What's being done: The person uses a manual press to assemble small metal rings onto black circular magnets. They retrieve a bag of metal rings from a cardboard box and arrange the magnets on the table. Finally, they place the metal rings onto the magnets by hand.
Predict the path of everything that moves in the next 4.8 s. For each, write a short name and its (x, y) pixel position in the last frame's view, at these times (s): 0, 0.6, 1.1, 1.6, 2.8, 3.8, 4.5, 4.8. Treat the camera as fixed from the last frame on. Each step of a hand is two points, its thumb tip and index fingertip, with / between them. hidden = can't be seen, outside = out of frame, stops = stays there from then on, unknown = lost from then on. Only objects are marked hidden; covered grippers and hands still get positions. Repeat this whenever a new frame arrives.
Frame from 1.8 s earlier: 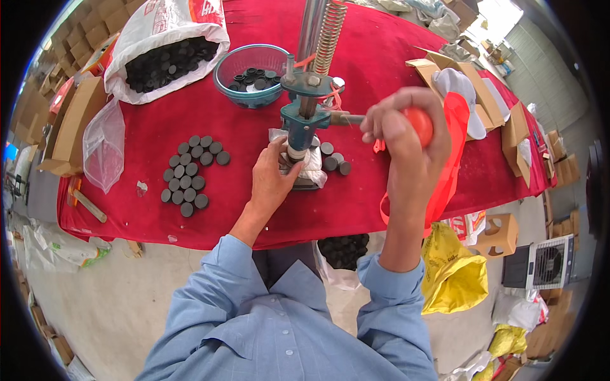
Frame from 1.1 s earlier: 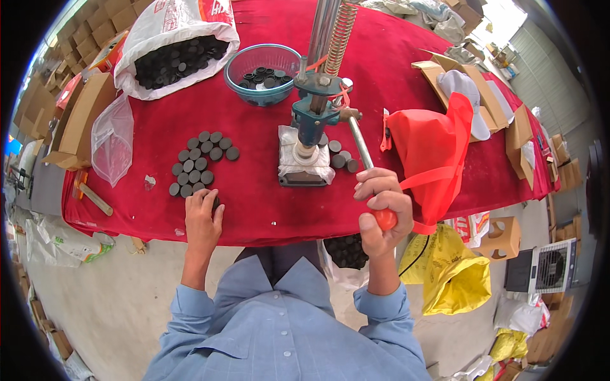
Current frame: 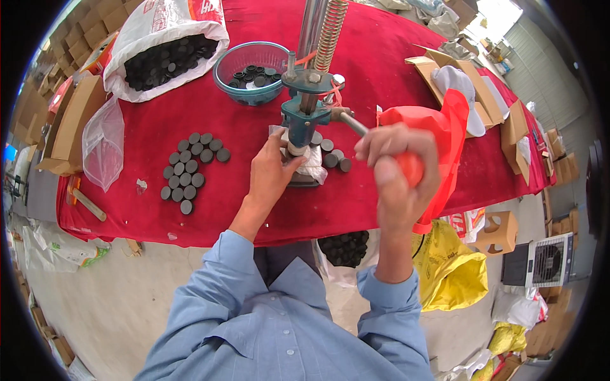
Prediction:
press lever with red ball knob: (386, 150) (372, 178) (399, 97) (397, 98) (362, 181) (399, 117) (365, 180) (399, 117)
black round magnet: (187, 207) (186, 210) (284, 161) (289, 156) hidden hidden hidden hidden
black round magnet: (222, 155) (222, 155) (222, 155) (222, 155) (222, 153) (290, 154) hidden hidden
black round magnet: (206, 155) (206, 155) (206, 155) (206, 155) (206, 155) (206, 155) (213, 172) (282, 156)
left hand: (302, 159)/(284, 130) (197, 215)/(194, 201) (286, 167)/(268, 138) (306, 157)/(284, 127) (225, 157)/(217, 143) (305, 157)/(285, 129) (216, 174)/(211, 157) (286, 164)/(272, 135)
right hand: (374, 161)/(383, 148) (357, 205)/(372, 193) (384, 75)/(385, 77) (386, 76)/(386, 77) (343, 220)/(359, 211) (378, 110)/(380, 106) (348, 215)/(362, 201) (383, 103)/(387, 100)

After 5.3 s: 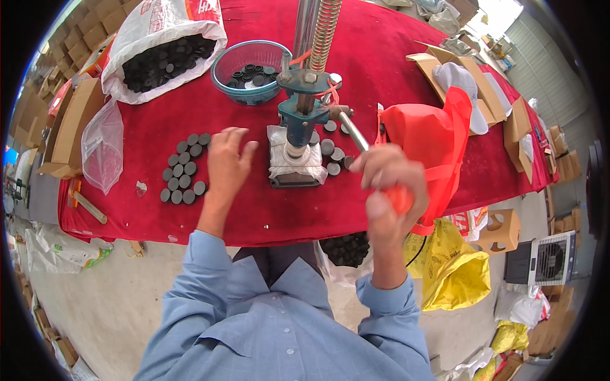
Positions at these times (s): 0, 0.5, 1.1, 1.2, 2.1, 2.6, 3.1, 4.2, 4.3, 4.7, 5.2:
press lever with red ball knob: (375, 164) (372, 172) (397, 124) (386, 144) (362, 180) (400, 114) (360, 183) (385, 145) (373, 165) (359, 178) (376, 164)
black round magnet: (220, 150) (227, 155) (289, 152) hidden hidden hidden hidden hidden hidden hidden hidden
black round magnet: (204, 139) (204, 139) (204, 139) (204, 139) (256, 154) (286, 153) hidden hidden hidden hidden hidden
black round magnet: (199, 189) (199, 189) (199, 189) (199, 189) (199, 189) (199, 189) hidden (287, 155) (286, 156) hidden hidden
black round magnet: (189, 196) (189, 196) (189, 196) (189, 196) (189, 196) (189, 196) (189, 196) (189, 196) (189, 196) (189, 201) (202, 195)
left hand: (251, 144)/(245, 130) (233, 158)/(222, 138) (301, 156)/(284, 124) (291, 153)/(277, 125) (260, 160)/(257, 141) (297, 160)/(282, 123) (238, 173)/(231, 157) (300, 158)/(281, 123) (300, 160)/(281, 125) (196, 199)/(188, 188) (210, 197)/(200, 182)
right hand: (365, 197)/(375, 179) (357, 208)/(370, 193) (381, 115)/(385, 113) (373, 158)/(381, 145) (348, 227)/(359, 213) (388, 102)/(383, 102) (345, 231)/(355, 218) (375, 155)/(380, 145) (360, 200)/(371, 186) (344, 227)/(355, 214) (379, 197)/(373, 182)

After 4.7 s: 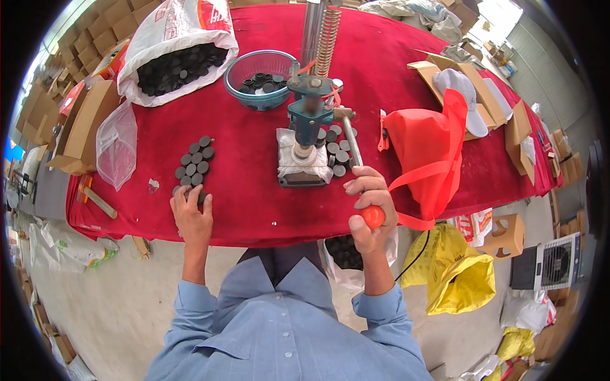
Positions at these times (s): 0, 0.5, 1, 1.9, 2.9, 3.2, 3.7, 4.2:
press lever with red ball knob: (361, 173) (374, 155) (389, 116) (365, 172) (392, 111) (391, 95) (362, 179) (377, 152)
black round magnet: (201, 197) (215, 192) (296, 151) hidden hidden hidden hidden hidden
black round magnet: (190, 192) (190, 192) (190, 192) (190, 197) (293, 155) (297, 152) hidden hidden
black round magnet: (176, 190) (176, 190) (176, 190) (179, 193) (211, 190) (211, 190) (228, 186) (244, 183)
left hand: (207, 198)/(200, 187) (221, 196)/(212, 182) (306, 160)/(295, 133) (195, 202)/(185, 190) (299, 165)/(285, 140) (311, 159)/(298, 137) (210, 208)/(204, 195) (246, 192)/(237, 172)
right hand: (348, 218)/(358, 206) (377, 182)/(372, 173) (395, 107)/(379, 113) (360, 215)/(361, 201) (389, 97)/(376, 108) (391, 67)/(374, 85) (355, 224)/(357, 210) (377, 175)/(374, 166)

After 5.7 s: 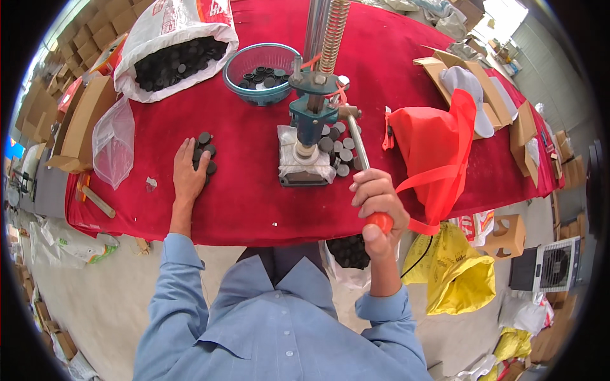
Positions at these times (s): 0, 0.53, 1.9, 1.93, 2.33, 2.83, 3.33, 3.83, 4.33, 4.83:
press lever with red ball knob: (369, 178) (367, 176) (374, 178) (370, 181) (372, 175) (403, 113) (403, 117) (368, 180) stops
black round magnet: (204, 138) (225, 125) (239, 138) stops
black round magnet: (210, 150) (239, 139) hidden hidden hidden hidden hidden hidden hidden hidden
black round magnet: (196, 145) hidden (229, 148) stops
black round magnet: (198, 155) (231, 147) hidden hidden hidden (241, 149) stops
black round magnet: (211, 168) (255, 157) hidden hidden (257, 158) (284, 157) (295, 154) hidden hidden hidden
black round magnet: (206, 178) (260, 170) hidden hidden (258, 174) (260, 175) (262, 177) (263, 178) (279, 167) (281, 164)
left hand: (206, 152)/(193, 138) (240, 140)/(229, 125) (278, 157)/(270, 139) (272, 158)/(266, 142) (250, 166)/(262, 155) (284, 164)/(278, 133) (307, 159)/(291, 124) (265, 187)/(267, 171) (282, 173)/(283, 154) (285, 170)/(281, 148)
right hand: (362, 227)/(362, 212) (363, 227)/(364, 212) (370, 209)/(367, 194) (365, 217)/(364, 202) (362, 220)/(365, 203) (398, 98)/(380, 113) (396, 106)/(382, 119) (360, 227)/(360, 210) stops

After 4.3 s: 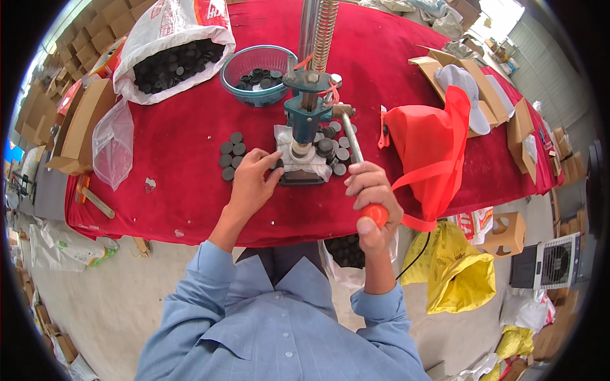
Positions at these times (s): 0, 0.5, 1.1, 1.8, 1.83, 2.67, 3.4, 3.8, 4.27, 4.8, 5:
press lever with red ball knob: (362, 173) (361, 177) (394, 110) (367, 166) (368, 163) (367, 172) (378, 147) (394, 121) (359, 175) (382, 137) (392, 119)
black round magnet: (236, 162) (236, 162) (236, 162) (236, 162) (236, 162) (236, 162) (236, 162) (236, 162) (239, 164) (281, 157) (292, 153)
black round magnet: (228, 173) (228, 173) (228, 173) (228, 173) (228, 173) (228, 173) (237, 173) (292, 154) hidden hidden hidden
black round magnet: (276, 166) (278, 163) (293, 152) hidden hidden hidden hidden hidden hidden hidden hidden
left hand: (279, 172)/(280, 153) (282, 169)/(278, 147) (305, 158)/(291, 127) (248, 194)/(242, 180) (250, 194)/(243, 180) (281, 160)/(271, 145) (243, 178)/(237, 165) (300, 159)/(290, 134) (246, 167)/(242, 154) (284, 165)/(276, 146) (301, 157)/(293, 136)
right hand: (355, 220)/(356, 204) (355, 224)/(356, 207) (387, 103)/(374, 113) (360, 209)/(361, 191) (362, 204)/(362, 185) (361, 216)/(359, 195) (372, 166)/(370, 156) (384, 121)/(372, 124) (349, 225)/(353, 210) (378, 148)/(374, 145) (386, 118)/(375, 121)

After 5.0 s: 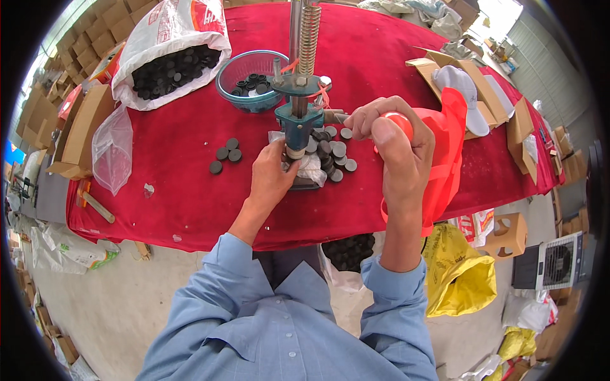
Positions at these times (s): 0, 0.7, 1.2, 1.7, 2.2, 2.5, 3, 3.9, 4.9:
press lever with red ball knob: (379, 124) (353, 175) (379, 111) (352, 180) (364, 155) (378, 116) (366, 140) (353, 176) (352, 178)
black round magnet: (222, 153) (222, 153) (222, 153) (222, 153) (222, 153) (222, 153) (222, 153) (262, 161) hidden
black round magnet: (234, 155) (234, 155) (234, 155) (235, 154) (247, 163) (282, 156) hidden hidden hidden
black round magnet: (215, 167) (216, 168) (285, 157) hidden hidden hidden hidden hidden hidden
left hand: (296, 162)/(287, 141) (224, 173)/(217, 157) (301, 164)/(288, 137) (239, 158)/(232, 148) (253, 170)/(248, 154) (287, 165)/(279, 141) (284, 158)/(275, 138) (268, 167)/(256, 146) (233, 150)/(229, 138)
right hand: (372, 123)/(363, 127) (347, 224)/(350, 207) (378, 103)/(364, 114) (346, 233)/(346, 216) (360, 179)/(359, 170) (376, 105)/(360, 118) (371, 158)/(360, 154) (349, 224)/(350, 207) (343, 230)/(345, 213)

